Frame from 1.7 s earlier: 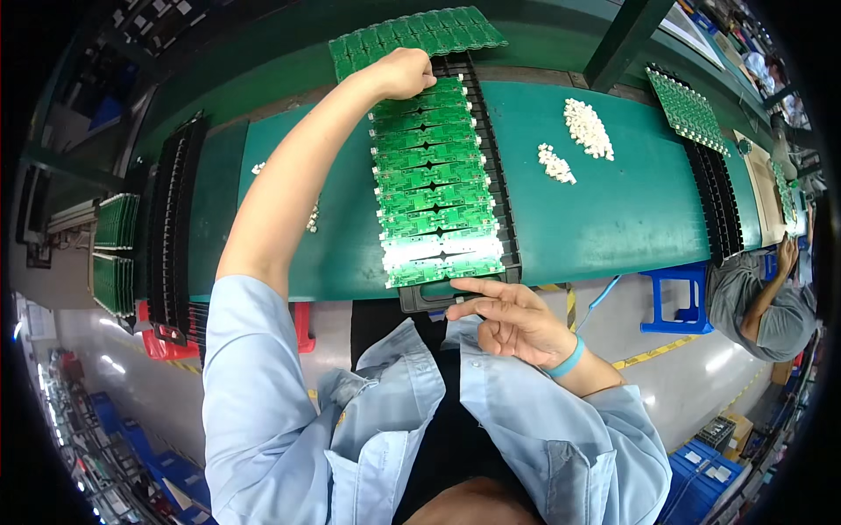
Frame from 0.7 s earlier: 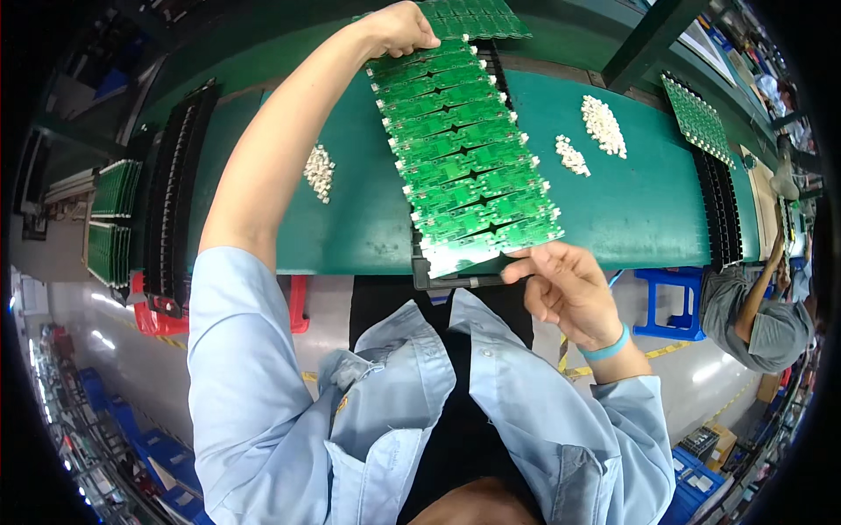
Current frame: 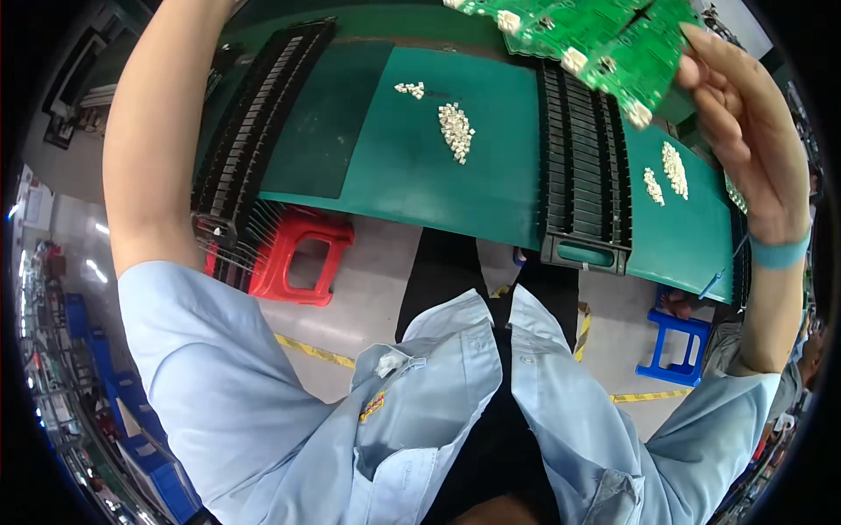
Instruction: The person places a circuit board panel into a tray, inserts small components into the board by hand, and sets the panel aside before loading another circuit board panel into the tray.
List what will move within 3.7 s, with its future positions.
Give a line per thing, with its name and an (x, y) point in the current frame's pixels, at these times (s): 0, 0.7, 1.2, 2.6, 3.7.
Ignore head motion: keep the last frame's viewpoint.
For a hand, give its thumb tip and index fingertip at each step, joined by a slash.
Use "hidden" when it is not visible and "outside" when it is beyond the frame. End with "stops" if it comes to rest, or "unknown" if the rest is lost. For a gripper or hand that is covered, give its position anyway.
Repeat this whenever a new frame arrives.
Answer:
green circuit board panel with white connectors: (578, 29) (301, 36) (296, 47) (299, 54) (299, 30)
left hand: outside (248, 14)/(246, 27) (253, 31)/(251, 41) (246, 48)/(242, 57) outside
right hand: (700, 23)/(671, 35) (385, 21)/(384, 27) (360, 46)/(357, 44) (353, 47)/(348, 42) unknown

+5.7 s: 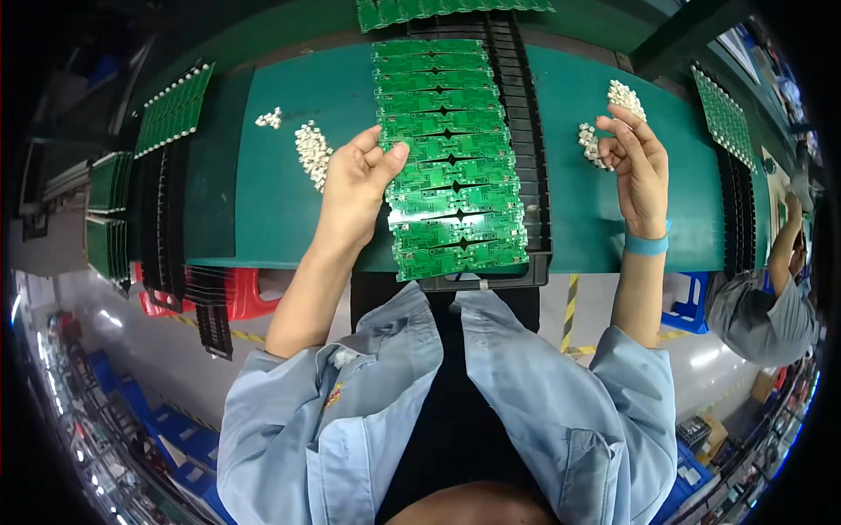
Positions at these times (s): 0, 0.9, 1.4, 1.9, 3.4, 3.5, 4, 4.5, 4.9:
green circuit board panel: (449, 157) (472, 158) (468, 151) (466, 144) stops
left hand: (406, 156)/(393, 130) (423, 154)/(395, 131) (421, 152)/(397, 132) (324, 116)/(320, 105) (275, 112)/(273, 115) (274, 113)/(273, 114) (273, 111)/(275, 109) (290, 87)/(291, 84) (355, 57)/(358, 56)
right hand: (620, 127)/(609, 110) (604, 133)/(603, 128) (627, 111)/(627, 108) (621, 109)/(623, 107) (527, 29)/(519, 23) (523, 34)/(516, 29) (518, 37)/(513, 33) (544, 30)/(542, 23) (616, 87)/(618, 84)

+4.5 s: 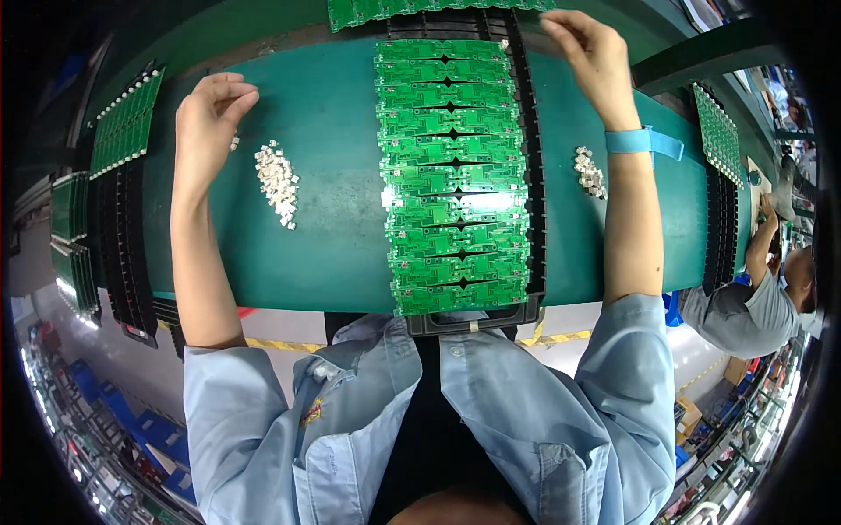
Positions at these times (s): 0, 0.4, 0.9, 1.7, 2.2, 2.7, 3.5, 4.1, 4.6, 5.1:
small white connector: hidden (332, 53) (361, 51) (377, 57) stops
small white connector: hidden hidden (615, 99) (524, 51) (508, 54) (507, 58) stops
small white connector: hidden hidden hidden hidden hidden hidden hidden (244, 107) (286, 85) (377, 95)
small white connector: hidden hidden hidden hidden hidden hidden hidden (590, 62) (539, 72) (543, 70)
left hand: (245, 97)/(247, 92) (322, 61)/(325, 59) (354, 51)/(360, 50) (365, 56)/(366, 48) (206, 133)/(205, 125) (215, 147)/(216, 138) (210, 143)/(213, 139) (236, 113)/(237, 107) (266, 83)/(273, 79) (353, 112)/(358, 100)
right hand: (547, 35)/(544, 26) (612, 99)/(614, 94) (617, 111)/(619, 106) (532, 60)/(522, 50) (519, 58)/(513, 53) (520, 58)/(516, 51) (612, 94)/(616, 84) (593, 68)/(583, 64) (542, 70)/(533, 70) (547, 66)/(539, 65)

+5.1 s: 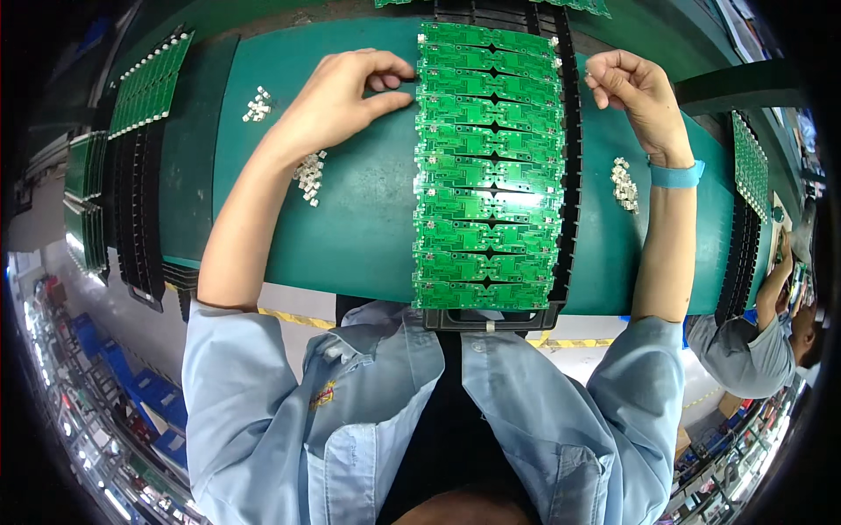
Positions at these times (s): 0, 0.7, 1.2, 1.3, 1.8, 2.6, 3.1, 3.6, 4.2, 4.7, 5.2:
small white connector: (415, 79) (408, 94) (386, 81) (386, 81) (399, 65) (421, 56) stops
small white connector: (587, 75) (594, 73) (601, 83) (602, 91) (602, 89) (597, 90) (601, 85) (594, 79) (566, 69) (562, 80) (562, 84)
left hand: (389, 93)/(395, 82) (399, 99)/(401, 93) (385, 81)/(399, 76) (382, 80)/(398, 73) (390, 68)/(403, 61) (402, 62)/(409, 53) (406, 62)/(408, 52) (410, 61)/(414, 48) (230, 88)/(228, 78) (240, 101)/(239, 96) (251, 90)/(252, 83)
right hand: (592, 71)/(584, 69) (602, 69)/(593, 67) (606, 80)/(601, 81) (604, 87)/(601, 88) (608, 94)/(610, 93) (602, 87)/(594, 84) (606, 84)/(596, 80) (597, 74)/(587, 67) (572, 73)/(563, 69) (573, 84)/(570, 81) (570, 85)/(569, 77)

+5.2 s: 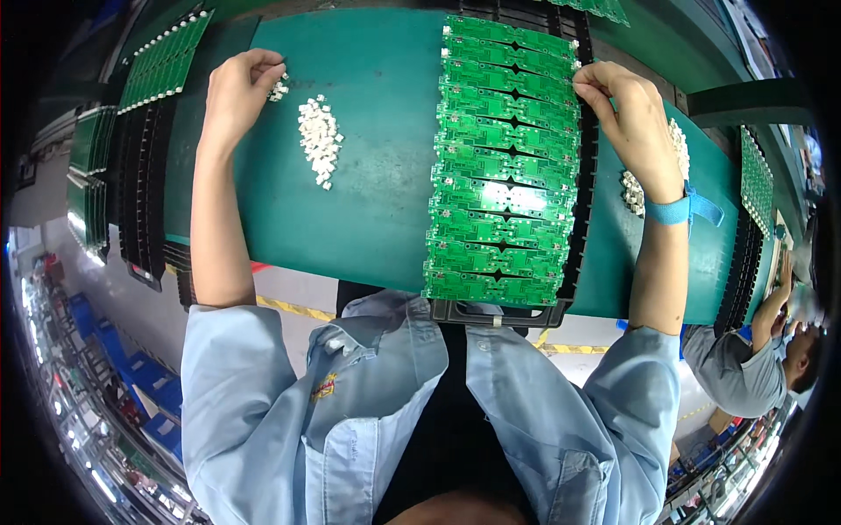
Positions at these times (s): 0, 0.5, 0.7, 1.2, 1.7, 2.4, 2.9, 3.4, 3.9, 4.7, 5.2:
small white connector: hidden hidden (276, 46) (390, 61) (436, 71) stops
small white connector: hidden hidden hidden (661, 96) (623, 99) (619, 104) (608, 111) (589, 104) (578, 106) stops
small white connector: hidden hidden hidden hidden hidden hidden hidden hidden hidden (363, 48) (399, 64)
left hand: (262, 74)/(264, 68) (261, 60)/(264, 55) (271, 50)/(276, 44) (384, 65)/(396, 57) (417, 76)/(424, 68) (422, 74)/(424, 63) (422, 75)/(425, 65) (285, 56)/(288, 43) (263, 76)/(266, 66) (353, 54)/(363, 45) (393, 66)/(404, 62)
right hand: (583, 86)/(582, 78) (669, 107)/(673, 103) (662, 117)/(665, 113) (659, 104)/(657, 99) (625, 104)/(617, 97) (621, 107)/(612, 96) (610, 108)/(602, 104) (591, 107)/(584, 107) (587, 109)/(587, 108) (585, 107)/(585, 102) (668, 106)/(672, 102)

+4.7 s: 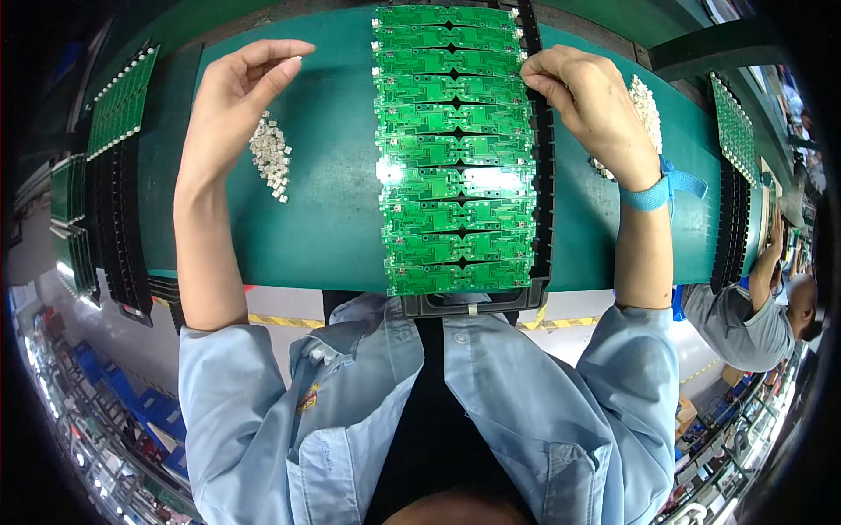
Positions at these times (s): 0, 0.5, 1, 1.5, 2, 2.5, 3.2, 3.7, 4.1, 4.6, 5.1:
small white connector: (301, 56) (337, 66) (344, 77) (362, 87) (371, 96) stops
small white connector: hidden hidden hidden hidden (619, 55) (606, 54) (565, 65) (567, 75) (552, 75) (531, 103) (532, 107)
left hand: (292, 64)/(302, 53) (330, 70)/(343, 63) (338, 75)/(353, 75) (356, 91)/(362, 85) (362, 99)/(370, 75) (359, 99)/(375, 68) (359, 99)/(374, 65) (207, 111)/(207, 101) (209, 116)/(211, 107) (205, 120)/(210, 109) (202, 115)/(208, 105)
right hand: (539, 77)/(539, 73) (634, 67)/(637, 62) (627, 72)/(633, 71) (627, 70)/(636, 69) (623, 62)/(620, 55) (610, 59)/(603, 53) (567, 68)/(561, 67) (570, 72)/(555, 66) (562, 73)/(547, 69) (540, 102)/(533, 101) (538, 107)/(535, 105)

